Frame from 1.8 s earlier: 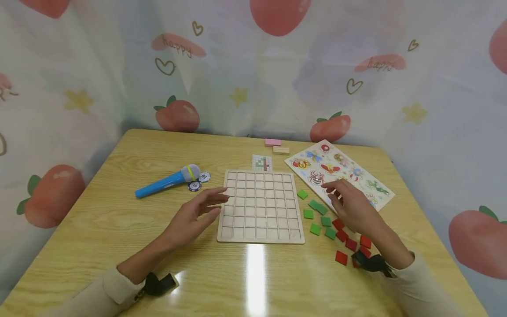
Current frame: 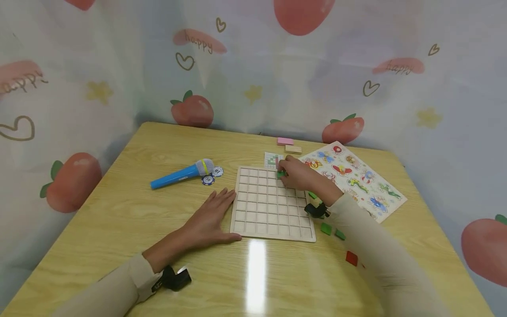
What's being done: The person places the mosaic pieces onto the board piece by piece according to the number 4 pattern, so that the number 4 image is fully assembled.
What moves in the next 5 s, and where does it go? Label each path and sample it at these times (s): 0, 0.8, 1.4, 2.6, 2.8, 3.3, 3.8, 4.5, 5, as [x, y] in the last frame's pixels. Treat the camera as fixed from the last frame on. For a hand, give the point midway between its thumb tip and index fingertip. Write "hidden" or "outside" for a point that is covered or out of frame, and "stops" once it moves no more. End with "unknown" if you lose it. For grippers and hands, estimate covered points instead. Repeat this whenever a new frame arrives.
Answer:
teal-green square tile: [326, 204] [326, 204] [321, 200] [291, 190] [277, 183] [272, 182] stops
right hand: [281, 176] [319, 186] [317, 194] [292, 192] [278, 184] [273, 182] [288, 185] [318, 195] [317, 193]

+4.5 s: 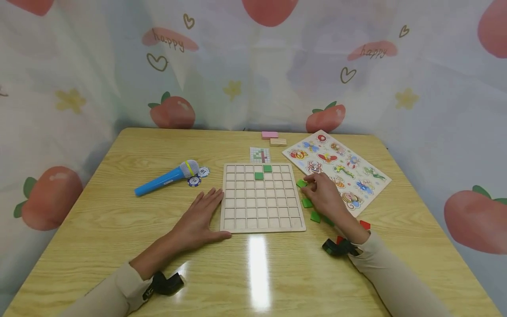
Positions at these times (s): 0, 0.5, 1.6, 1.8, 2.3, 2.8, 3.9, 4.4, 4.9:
bright green square tile: [301, 183] [302, 183] [249, 185] stops
bright green square tile: [307, 203] [307, 203] [307, 203] [307, 203] [307, 203] [307, 203] [243, 193] stops
right hand: [305, 186] [304, 184] [251, 186] [255, 187] [312, 192] [309, 204] [245, 196] [241, 196] [301, 188]

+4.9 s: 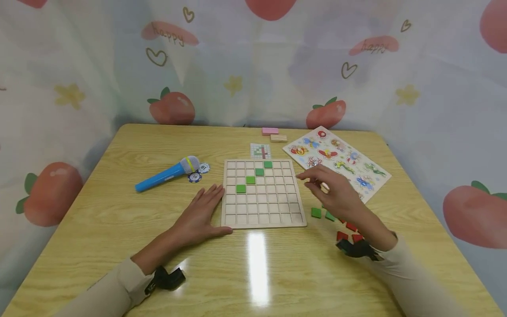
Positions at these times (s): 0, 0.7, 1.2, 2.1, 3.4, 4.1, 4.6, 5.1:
teal-green square tile: hidden [326, 206] [323, 202] [265, 196] [243, 198] stops
bright green square tile: [316, 212] [316, 212] [316, 212] [316, 212] [316, 212] [318, 212] [303, 206] [262, 197]
right hand: [303, 183] [331, 207] [327, 207] [269, 200] [312, 189] [320, 215] [306, 209] [263, 200]

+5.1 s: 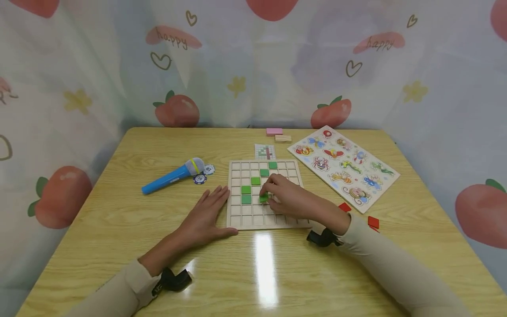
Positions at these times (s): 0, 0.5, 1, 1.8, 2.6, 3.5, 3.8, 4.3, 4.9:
teal-green square tile: [335, 218] [335, 218] [335, 218] [337, 219] [291, 202] [267, 198] stops
right hand: [266, 200] [258, 203] [305, 187] [340, 223] [294, 206] [271, 202] [308, 191] [347, 209] [348, 211]

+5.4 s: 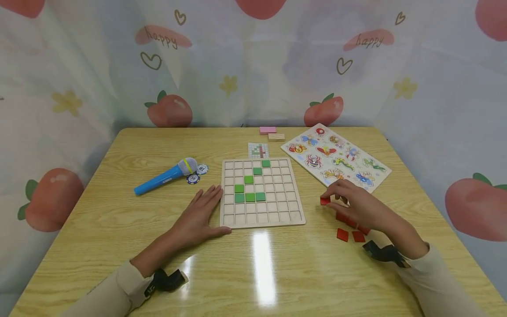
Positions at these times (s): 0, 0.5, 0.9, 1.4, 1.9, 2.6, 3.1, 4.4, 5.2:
red square tile: [325, 201] [285, 194] [271, 179] [265, 172] stops
red square tile: [364, 216] [364, 216] [364, 216] [364, 216] [364, 216] [364, 216] [363, 217] [307, 191] [294, 185]
right hand: [328, 205] [287, 198] [273, 182] [266, 174] [266, 173] [345, 178] [357, 219] [309, 196] [295, 188]

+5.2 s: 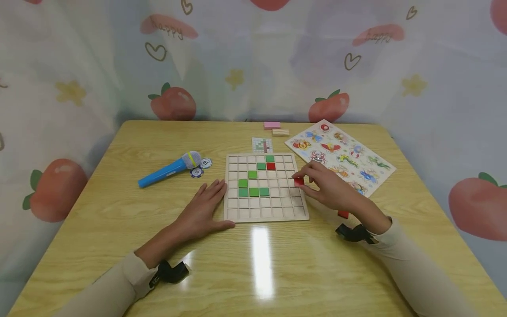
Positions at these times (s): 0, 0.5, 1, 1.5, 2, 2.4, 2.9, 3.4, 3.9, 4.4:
red square tile: [299, 181] [313, 181] [283, 171] [271, 173] stops
red square tile: [345, 231] [345, 231] [345, 231] [345, 231] [345, 231] [345, 231] [344, 228] [300, 186] [272, 181] [273, 181]
right hand: [300, 184] [313, 184] [282, 175] [272, 177] [321, 191] [348, 226] [345, 231] [301, 192] [274, 186] [298, 182]

